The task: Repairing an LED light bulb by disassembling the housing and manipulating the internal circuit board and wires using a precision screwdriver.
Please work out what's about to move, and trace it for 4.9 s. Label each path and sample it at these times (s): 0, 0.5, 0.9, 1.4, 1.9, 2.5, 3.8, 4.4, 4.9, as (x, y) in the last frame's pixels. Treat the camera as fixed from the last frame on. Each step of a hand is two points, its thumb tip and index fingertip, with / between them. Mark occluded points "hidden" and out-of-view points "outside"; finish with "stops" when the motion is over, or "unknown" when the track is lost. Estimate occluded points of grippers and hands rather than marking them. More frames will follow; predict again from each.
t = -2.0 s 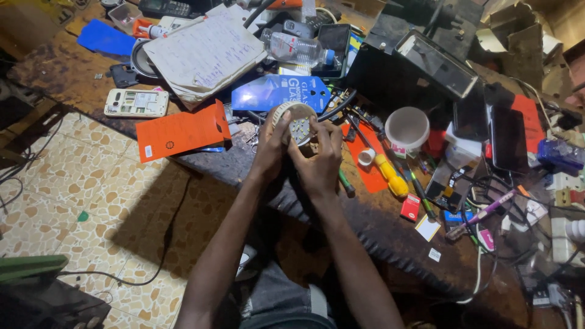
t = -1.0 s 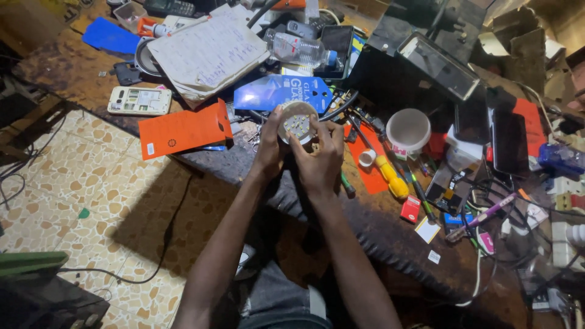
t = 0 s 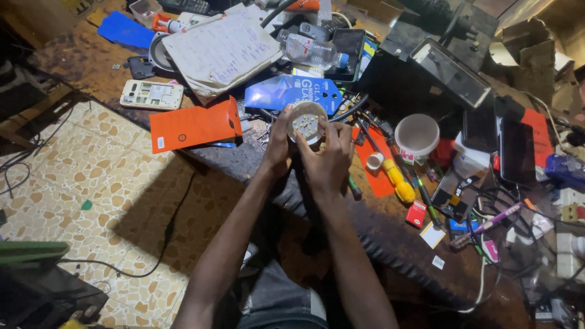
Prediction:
left hand: (283, 108)/(298, 106) (305, 122)/(308, 107) (310, 134)/(309, 110) (313, 129)/(309, 111) (314, 127)/(309, 109) (314, 128)/(309, 110) (314, 127)/(311, 110) (315, 127)/(312, 110) (308, 129)/(296, 108)
right hand: (296, 135)/(320, 120) (303, 140)/(321, 120) (307, 144)/(325, 115) (306, 140)/(324, 120) (308, 142)/(325, 123) (307, 142)/(324, 123) (308, 144)/(323, 126) (309, 144)/(323, 124) (329, 141)/(340, 125)

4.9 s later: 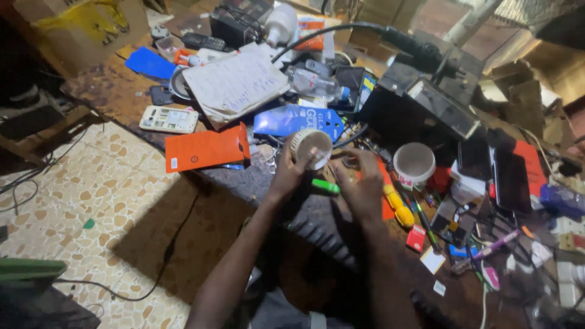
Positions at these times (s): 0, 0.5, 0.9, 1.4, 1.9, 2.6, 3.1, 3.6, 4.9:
white LED bulb housing: (311, 149) (301, 140) (299, 141) (301, 143) (301, 141) (288, 137) (300, 142) (322, 152) (333, 163)
green precision screwdriver: (355, 200) (355, 200) (355, 200) (355, 200) (355, 200) (354, 179) (380, 153) (350, 150) (374, 147)
left hand: (314, 154)/(303, 135) (307, 144)/(292, 124) (303, 144)/(289, 124) (305, 146)/(291, 125) (307, 146)/(292, 124) (291, 136)/(273, 122) (306, 150)/(291, 128) (307, 143)/(317, 135) (328, 187)/(337, 150)
right hand: (334, 165)/(344, 152) (365, 171)/(362, 164) (349, 179)/(352, 178) (353, 173)/(352, 168) (342, 177)/(341, 171) (340, 188)/(348, 183) (368, 157)/(370, 149) (315, 168)/(337, 140) (355, 153)/(349, 152)

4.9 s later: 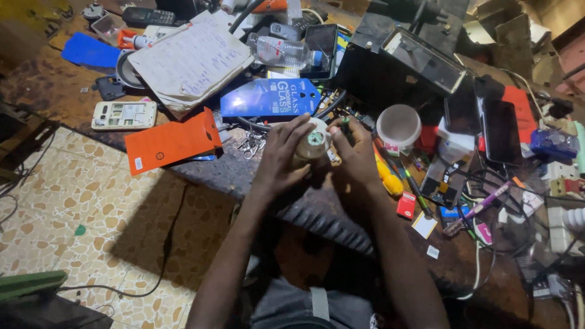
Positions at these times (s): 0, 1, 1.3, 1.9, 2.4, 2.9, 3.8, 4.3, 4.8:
green precision screwdriver: (344, 126) (335, 133) (335, 136) (331, 136) (331, 138) (332, 137) (344, 135) (336, 141) (345, 154)
left hand: (310, 167)/(314, 126) (311, 157)/(315, 124) (315, 159)/(317, 128) (311, 152)/(307, 140) (312, 153)/(308, 137) (312, 152)/(309, 138) (312, 153)/(307, 138) (313, 151)/(309, 133) (314, 151)/(309, 133)
right hand: (333, 128)/(327, 127) (313, 152)/(316, 133) (312, 150)/(311, 132) (314, 148)/(309, 133) (315, 145)/(309, 133) (315, 148)/(309, 134) (344, 147)/(342, 129) (337, 152)/(336, 136) (330, 144)/(327, 136)

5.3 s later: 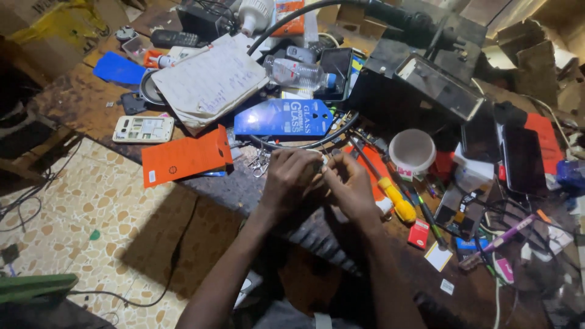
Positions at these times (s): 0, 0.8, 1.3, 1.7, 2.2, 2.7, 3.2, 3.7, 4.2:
left hand: (322, 169)/(317, 161) (320, 170)/(324, 153) (317, 166)/(323, 149) (319, 168)/(321, 151) (318, 165)/(321, 149) (319, 166)/(326, 151) stops
right hand: (316, 171)/(319, 171) (321, 168)/(324, 166) (323, 166)/(326, 155) (322, 165)/(321, 159) (328, 162)/(326, 154) (326, 165)/(326, 162) stops

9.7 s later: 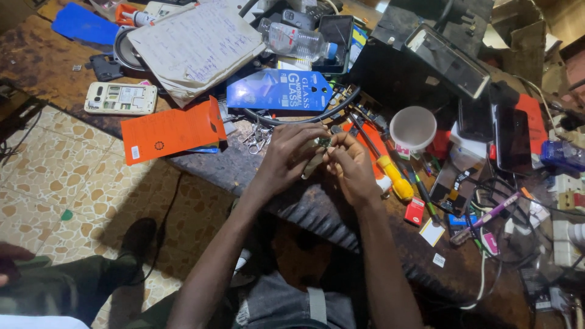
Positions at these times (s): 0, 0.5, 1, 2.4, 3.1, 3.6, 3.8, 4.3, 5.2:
left hand: (321, 152)/(330, 132) (321, 150)/(332, 132) (324, 151)/(326, 134) (311, 138)/(318, 128) (318, 138)/(324, 130) (324, 145)/(326, 129) (325, 145)/(326, 126) (323, 146)/(324, 131) (314, 144)/(320, 132)
right hand: (328, 148)/(328, 142) (325, 147)/(326, 143) (327, 147)/(328, 142) (329, 142)/(328, 141) (328, 140)/(326, 138) (326, 140)/(328, 132) stops

